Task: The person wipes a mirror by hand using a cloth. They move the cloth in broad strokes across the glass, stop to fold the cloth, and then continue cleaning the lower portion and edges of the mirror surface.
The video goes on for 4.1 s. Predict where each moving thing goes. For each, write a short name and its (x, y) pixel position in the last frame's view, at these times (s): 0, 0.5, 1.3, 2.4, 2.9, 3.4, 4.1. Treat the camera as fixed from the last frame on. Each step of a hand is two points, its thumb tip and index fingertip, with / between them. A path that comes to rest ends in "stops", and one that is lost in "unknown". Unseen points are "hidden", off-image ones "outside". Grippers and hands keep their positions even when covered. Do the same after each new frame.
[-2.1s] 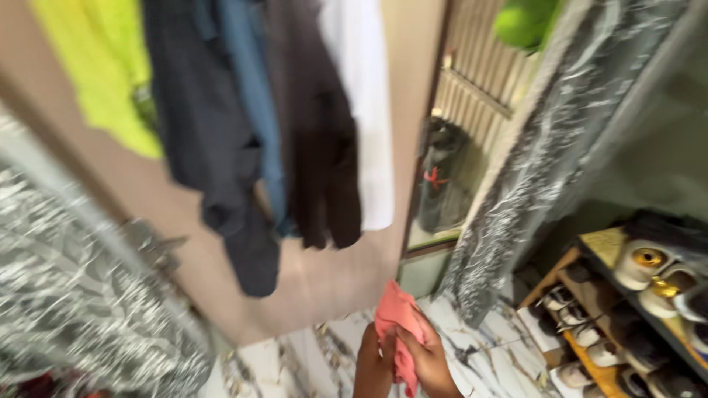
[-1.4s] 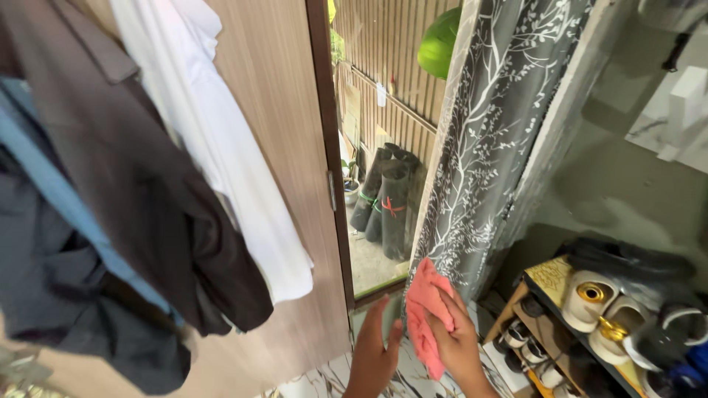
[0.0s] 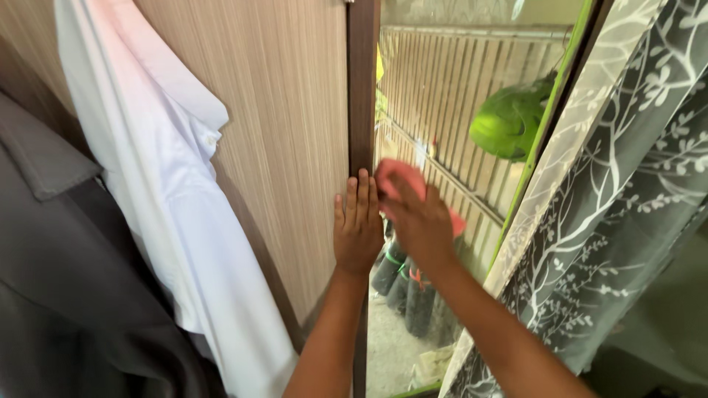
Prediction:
pink cloth: (407, 188) (421, 176) (431, 227) (466, 213) (435, 220) (408, 210) (397, 200)
left hand: (375, 207)/(368, 178) (374, 210)/(371, 185) (366, 209)/(367, 181) (364, 211)/(363, 184) (370, 215)/(366, 192) stops
right hand: (397, 210)/(383, 198) (417, 195)/(407, 170) (428, 246)/(411, 222) (464, 224)/(463, 197) (430, 232)/(414, 205) (386, 226)/(379, 206) (377, 220)/(368, 200)

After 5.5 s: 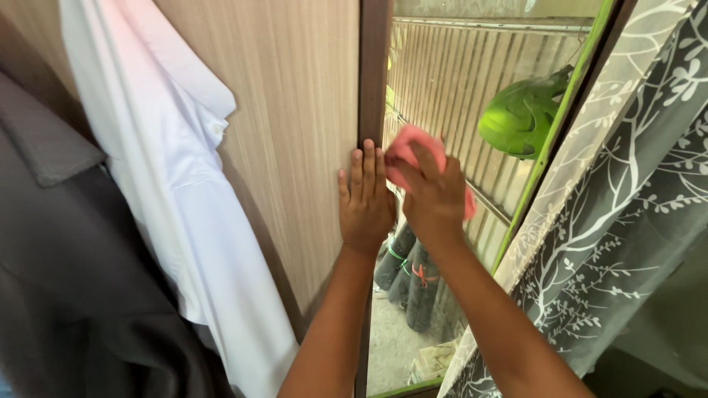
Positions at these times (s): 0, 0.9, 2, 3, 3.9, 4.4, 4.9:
pink cloth: (418, 160) (418, 222) (458, 319) (546, 296) (461, 330) (428, 356) (425, 294)
grey curtain with white tree pattern: (608, 216) (608, 216) (621, 252) (675, 224) (594, 256) stops
left hand: (383, 183)/(375, 149) (384, 210)/(377, 177) (461, 326)/(445, 288) (550, 300)/(526, 268) (458, 333)/(444, 297) (419, 366)/(419, 344) (383, 291)/(369, 271)
right hand: (415, 182)/(392, 159) (410, 234)/(404, 208) (494, 250)/(529, 210) (642, 184)/(648, 165) (476, 298)/(462, 283) (424, 353)/(427, 331) (423, 299)/(431, 279)

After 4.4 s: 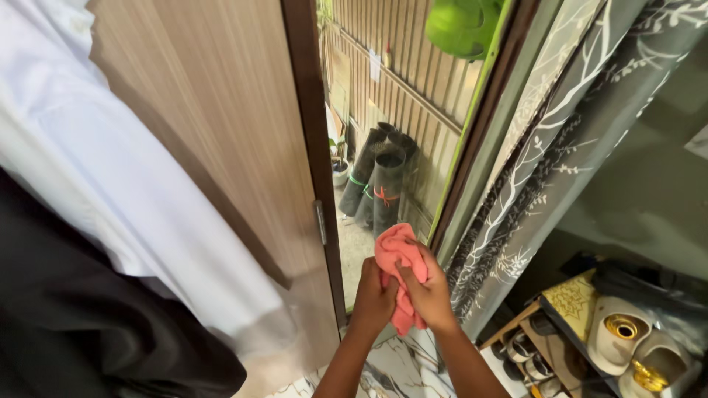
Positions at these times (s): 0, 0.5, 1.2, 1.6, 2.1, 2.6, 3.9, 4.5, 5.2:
pink cloth: (400, 265) (391, 212) (399, 169) (390, 173) (365, 182) (368, 150) (364, 128) (380, 243) (399, 210)
left hand: (394, 276)/(391, 258) (350, 217)/(333, 199) (345, 209)/(348, 193) (352, 201)/(360, 188) (352, 204)/(355, 195) (356, 207)/(355, 203) (355, 210)/(353, 207) (354, 214)/(354, 207) (357, 218)/(357, 214)
right hand: (396, 263)/(397, 244) (390, 217)/(395, 196) (386, 173)/(383, 174) (384, 165)/(392, 147) (363, 181)/(363, 189) (361, 162)/(360, 145) (356, 152)/(345, 122) (377, 244)/(383, 225) (378, 208)/(381, 205)

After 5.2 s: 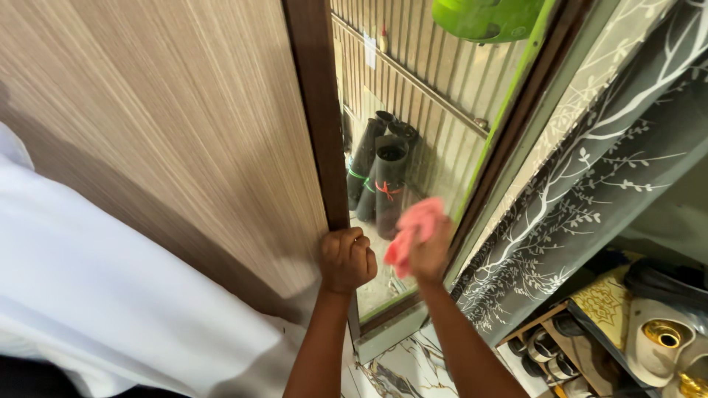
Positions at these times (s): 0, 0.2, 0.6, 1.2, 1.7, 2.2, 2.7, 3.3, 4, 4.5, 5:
pink cloth: (414, 230) (386, 242) (377, 241) (403, 225) (380, 228) (399, 214) (404, 218) (400, 231) (426, 237) (434, 240) (446, 221)
left hand: (365, 244)/(365, 241) (367, 246)/(363, 245) (366, 243)/(364, 243) (351, 258)/(362, 236) (356, 276)/(360, 249) (347, 257)/(348, 238) (361, 234)/(357, 237) (358, 232)/(356, 238) (362, 230)/(358, 235) (361, 234)/(359, 238) (359, 226)/(357, 230)
right hand: (390, 228)/(392, 224) (378, 247)/(373, 240) (372, 248)/(373, 232) (393, 213)/(393, 210) (372, 234)/(368, 223) (394, 206)/(402, 188) (407, 201)/(412, 191) (416, 218)/(406, 215) (440, 216)/(446, 205) (446, 222)/(435, 220) (459, 200)/(453, 196)

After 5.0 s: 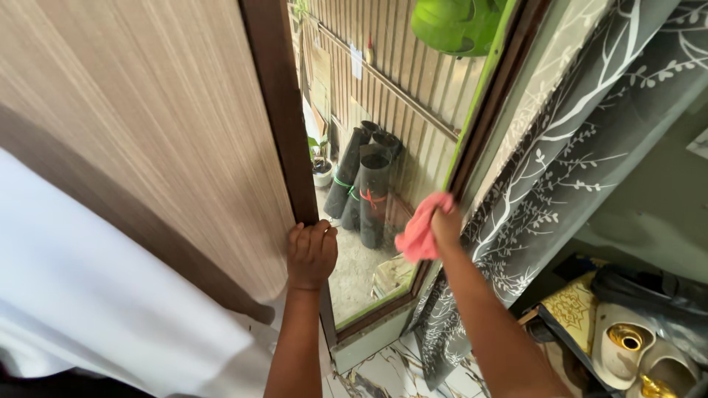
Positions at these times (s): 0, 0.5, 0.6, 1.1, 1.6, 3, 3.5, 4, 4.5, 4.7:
pink cloth: (424, 227) (390, 216) (389, 217) (406, 210) (420, 205) (385, 220) (349, 220) (397, 226) (407, 218) (407, 222)
left hand: (332, 226)/(329, 230) (332, 229)/(330, 231) (333, 229)/(329, 233) (333, 232)/(332, 232) (332, 231)/(329, 234) (334, 235)/(333, 235) (337, 242)/(333, 235) (332, 235)/(330, 232) stops
right hand: (436, 206)/(430, 202) (397, 213)/(398, 202) (396, 214)/(395, 204) (400, 201)/(401, 191) (422, 193)/(424, 186) (378, 217)/(382, 200) (339, 235)/(334, 218) (391, 211)/(400, 203) (405, 195)/(410, 195) (424, 197)/(424, 199)

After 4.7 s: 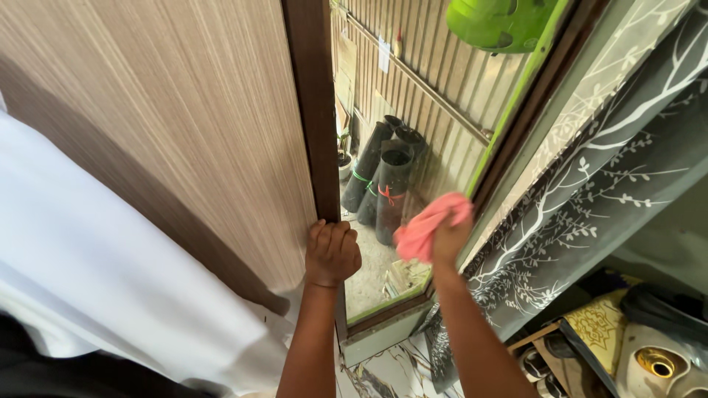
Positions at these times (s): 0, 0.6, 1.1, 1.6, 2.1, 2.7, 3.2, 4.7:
pink cloth: (431, 227) (369, 242) outside outside outside outside outside outside
left hand: (352, 234)/(352, 232) (359, 242)/(354, 230) outside/(361, 395) outside outside outside outside outside
right hand: (451, 201)/(451, 204) (362, 249)/(363, 230) outside/(449, 381) outside outside outside outside outside

